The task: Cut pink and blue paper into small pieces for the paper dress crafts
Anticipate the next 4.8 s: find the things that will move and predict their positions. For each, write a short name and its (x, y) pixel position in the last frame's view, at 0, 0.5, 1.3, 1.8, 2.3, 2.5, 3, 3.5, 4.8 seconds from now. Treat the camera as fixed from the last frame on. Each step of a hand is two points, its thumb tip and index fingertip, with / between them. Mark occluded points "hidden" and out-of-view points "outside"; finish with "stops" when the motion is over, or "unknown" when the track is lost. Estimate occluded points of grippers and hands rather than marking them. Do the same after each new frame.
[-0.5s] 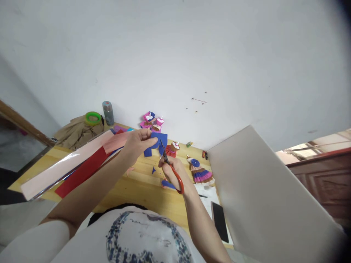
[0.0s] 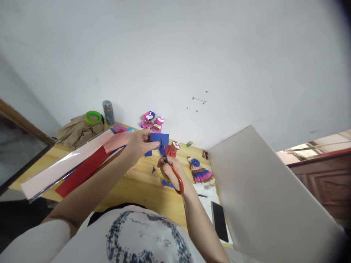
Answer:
blue paper piece: (160, 140) (160, 141) (160, 141) (161, 144) (159, 144) (160, 145) (160, 145) (159, 146) (158, 149)
left hand: (161, 145)/(159, 140) (163, 145)/(159, 143) (163, 146)/(158, 147) (163, 142)/(158, 143) (163, 144)/(157, 146) (164, 144)/(159, 147) (164, 144)/(160, 146) (162, 143)/(155, 146) (163, 148)/(160, 149)

